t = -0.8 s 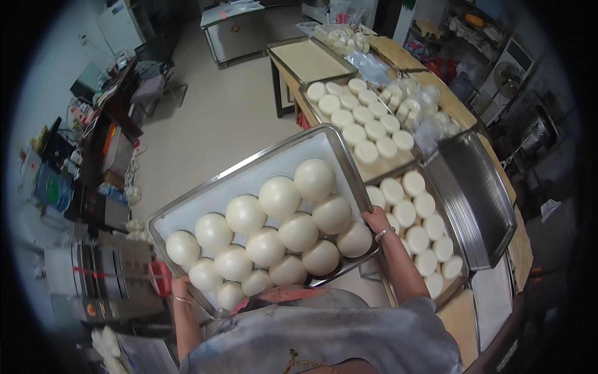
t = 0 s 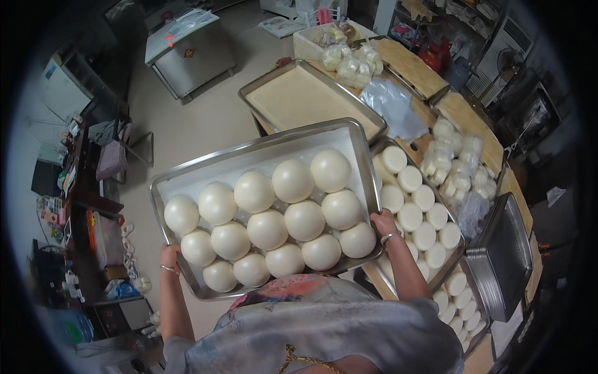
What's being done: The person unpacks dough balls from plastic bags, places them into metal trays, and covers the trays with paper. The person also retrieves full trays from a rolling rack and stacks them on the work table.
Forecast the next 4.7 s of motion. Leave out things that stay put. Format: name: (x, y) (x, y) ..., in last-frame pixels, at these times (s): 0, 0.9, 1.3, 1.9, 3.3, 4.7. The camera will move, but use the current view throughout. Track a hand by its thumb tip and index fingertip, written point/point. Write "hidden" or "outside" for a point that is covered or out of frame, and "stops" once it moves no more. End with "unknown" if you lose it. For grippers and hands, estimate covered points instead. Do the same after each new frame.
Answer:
perforated metal tray: (266, 208) (332, 95) (364, 88) (369, 110) (500, 250) (495, 254)
white steamer liner sheet: (266, 204) hidden hidden (377, 64) (507, 234) (514, 262)
batch of round white buns: (267, 227) (303, 134) (315, 104) stops
left hand: (179, 246)/(178, 242) (265, 21)/(272, 20) (284, 22)/(288, 20) (304, 48)/(307, 53) (371, 132)/(371, 143) (485, 263)/(494, 251)
right hand: (372, 215)/(372, 219) (391, 93)/(393, 93) (413, 90)/(416, 94) (455, 128)/(467, 132) (489, 247)/(490, 256) (388, 366)/(387, 364)

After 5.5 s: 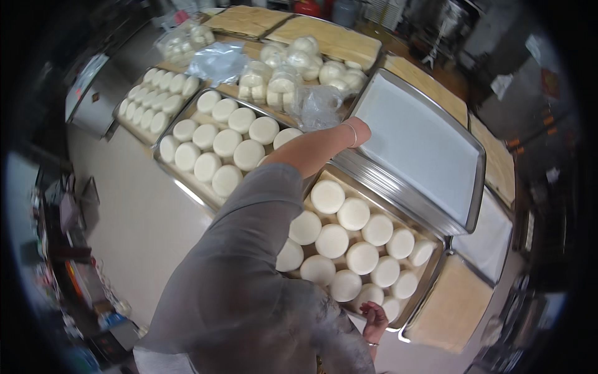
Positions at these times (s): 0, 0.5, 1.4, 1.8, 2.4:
white steamer liner sheet: (419, 147) (480, 206) (502, 266) (526, 284) (529, 283)
left hand: (354, 139)/(355, 136) (491, 169)/(491, 162) (559, 274)/(559, 272) unknown
right hand: (372, 308)/(370, 304) (464, 270)/(478, 258) (465, 289)/(484, 270) (490, 302)/(509, 290) (505, 291)/(514, 283)

